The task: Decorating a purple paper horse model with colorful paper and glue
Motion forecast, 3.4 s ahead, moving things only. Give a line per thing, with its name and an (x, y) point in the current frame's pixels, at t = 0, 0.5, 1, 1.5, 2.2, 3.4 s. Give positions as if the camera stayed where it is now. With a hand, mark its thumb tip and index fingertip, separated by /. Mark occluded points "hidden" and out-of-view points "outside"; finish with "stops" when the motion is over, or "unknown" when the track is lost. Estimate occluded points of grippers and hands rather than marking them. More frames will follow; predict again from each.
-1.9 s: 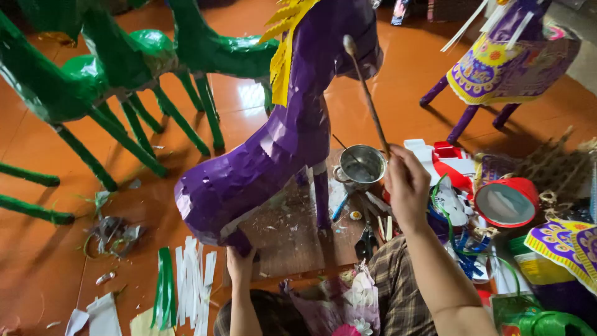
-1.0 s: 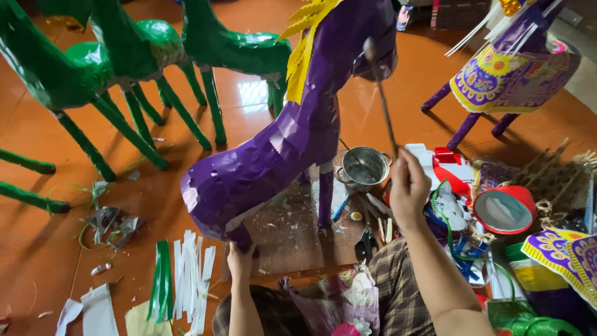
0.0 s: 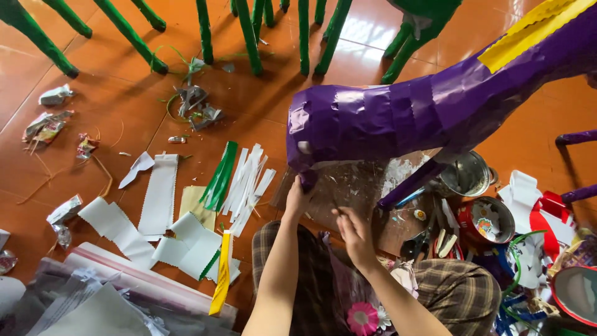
purple paper horse with yellow mane: (424, 112) (424, 107) (416, 107) (409, 106) (399, 107) (380, 107)
wooden glue stick: (326, 189) (325, 185) (339, 184) (327, 182) (447, 172) (471, 183)
left hand: (320, 189)/(304, 176) (319, 188)/(303, 174) (317, 187)/(304, 173) (318, 187)/(301, 172) (316, 182)/(301, 171) (308, 178)/(296, 171)
right hand: (342, 214)/(330, 210) (348, 217)/(336, 203) (355, 211)/(350, 201) (341, 208)/(339, 205) (441, 199)/(445, 194) (463, 199)/(476, 187)

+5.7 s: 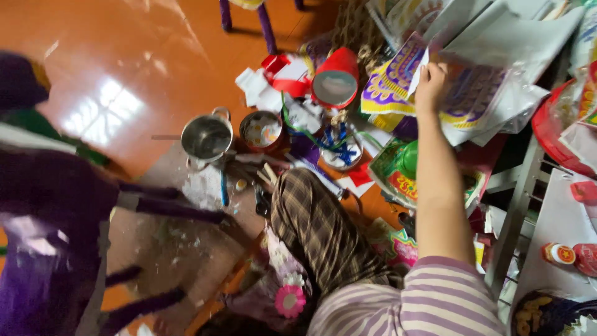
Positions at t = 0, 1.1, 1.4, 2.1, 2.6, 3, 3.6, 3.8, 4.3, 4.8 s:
wooden glue stick: (233, 160) (233, 160) (218, 143) (251, 182) (206, 245) (218, 259) (199, 243) (247, 248) (199, 243) (227, 168)
purple and yellow patterned saddle paper: (457, 91) (211, 259) (204, 265) (202, 254) stops
right hand: (426, 64)/(425, 71) (215, 197)/(212, 195) (226, 146)/(222, 146) (259, 181)/(254, 181) (216, 242)/(210, 243) (226, 252)/(221, 256) (215, 243)/(204, 245) (252, 245)/(241, 251) (211, 242)/(202, 247) (238, 184)/(226, 177)

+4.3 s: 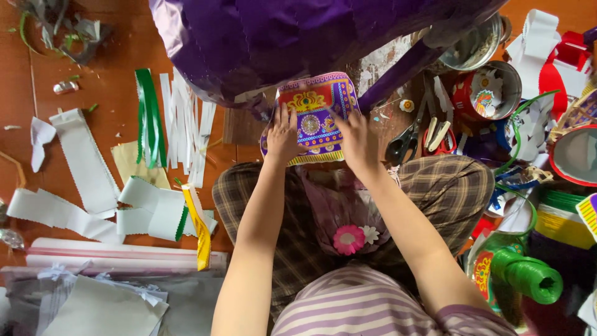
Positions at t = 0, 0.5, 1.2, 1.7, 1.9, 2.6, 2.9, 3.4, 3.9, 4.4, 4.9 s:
wooden glue stick: (330, 111) (456, 107) (466, 74) (456, 80) stops
purple and yellow patterned saddle paper: (311, 121) (316, 121) (322, 119) stops
silver paper cutout: hidden hidden hidden (542, 132) (545, 133) (414, 133) (339, 129) (324, 134) (321, 128) (317, 134) (316, 128)
left hand: (307, 150)/(292, 108) (311, 138)/(295, 106) (307, 120)/(299, 99) (306, 121)/(301, 110) (306, 122)/(301, 111) (354, 159)/(356, 169) (341, 137)/(355, 143) (323, 120)/(329, 117) (318, 122)/(303, 105) (307, 121)/(302, 109) (295, 113)/(293, 101)
right hand: (347, 129)/(336, 122) (455, 139)/(459, 121) (494, 71)/(524, 53) (544, 154)/(552, 156) (551, 150)/(546, 156) (424, 142)/(426, 128) (359, 141)/(348, 122) (336, 134)/(340, 108) (333, 147)/(330, 139) (326, 149)/(326, 138) (320, 149)/(320, 140)

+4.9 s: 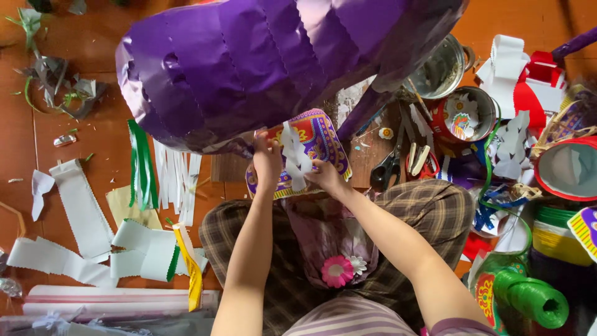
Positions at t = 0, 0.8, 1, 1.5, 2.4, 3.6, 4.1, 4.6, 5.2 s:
purple and yellow patterned saddle paper: (300, 154) (301, 151) (301, 149) (302, 149) (303, 151) (316, 209) (312, 216) (312, 216) (309, 244)
silver paper cutout: (295, 157) (299, 157) (301, 155) (300, 151) (302, 158) (314, 199) (315, 203) (313, 202) (314, 221)
left hand: (273, 144)/(270, 132) (301, 148)/(295, 127) (301, 148)/(293, 126) (301, 146)/(294, 125) (299, 137)/(291, 117) (245, 148)/(273, 150) (267, 163)/(269, 153) (265, 158)/(267, 155) (252, 203)/(258, 179)
right hand: (300, 177)/(300, 168) (301, 167)/(310, 158) (308, 161)/(307, 155) (305, 176)/(301, 166) (301, 191)/(302, 181) (304, 231)/(290, 230) (299, 249)/(284, 244) (293, 260)/(280, 239) (321, 192)/(318, 196)

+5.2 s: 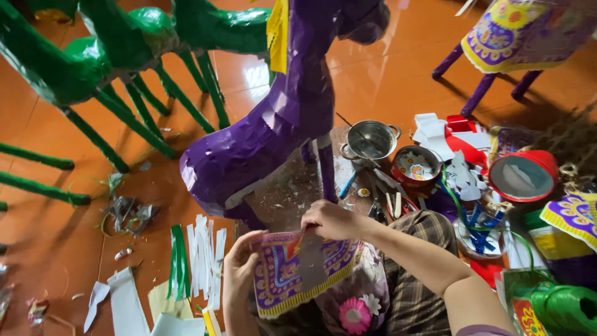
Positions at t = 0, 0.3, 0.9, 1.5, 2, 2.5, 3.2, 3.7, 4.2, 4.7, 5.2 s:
purple paper horse with yellow mane: (272, 135) (272, 135) (272, 135) (272, 135) (272, 135) (272, 135) (274, 119) (274, 117) (272, 118) (270, 117) (273, 127)
purple and yellow patterned saddle paper: (306, 266) (291, 254) (294, 208) (277, 182) (273, 184) (269, 179) (273, 176) (272, 177) (272, 176) (271, 175) (270, 183)
silver paper cutout: (310, 259) (291, 247) (295, 208) (279, 182) (272, 185) (271, 180) (274, 181) (274, 183) (272, 182) stops
left hand: (259, 255)/(260, 233) (226, 240)/(225, 232) (232, 234)/(229, 229) (209, 196)/(202, 202) (205, 196)/(190, 199) (202, 198)/(186, 196) (270, 131)/(246, 116) (268, 133)/(245, 117) (270, 134)/(244, 118) (265, 133)/(242, 117) (262, 132)/(233, 102)
right hand: (308, 230)/(307, 234) (324, 211)/(325, 214) (345, 168)/(344, 165) (320, 140)/(332, 150) (320, 141)/(333, 147) (310, 138)/(322, 141) (316, 135)/(325, 138) (300, 136)/(333, 81) (299, 133)/(327, 80) (300, 129)/(327, 77) (330, 123)/(340, 89)

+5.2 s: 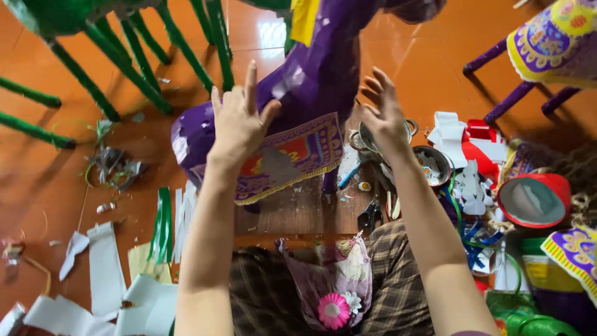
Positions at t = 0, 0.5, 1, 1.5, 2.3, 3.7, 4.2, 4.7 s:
purple paper horse with yellow mane: (289, 98) (289, 98) (302, 103) (292, 95) (287, 94) (280, 94) stops
left hand: (278, 104)/(251, 65) (233, 188)/(211, 169) (234, 185)/(213, 164) (235, 198)/(224, 189) (236, 192)/(232, 185) (191, 220)/(185, 217) (122, 283)/(129, 284) (124, 281)/(130, 281)
right hand: (354, 107)/(372, 70) (283, 144)/(276, 135) (259, 133)/(252, 101) (358, 133)/(356, 129) (344, 127)/(354, 104) (379, 176)/(378, 166) (384, 183)/(386, 188) (377, 185)/(378, 186)

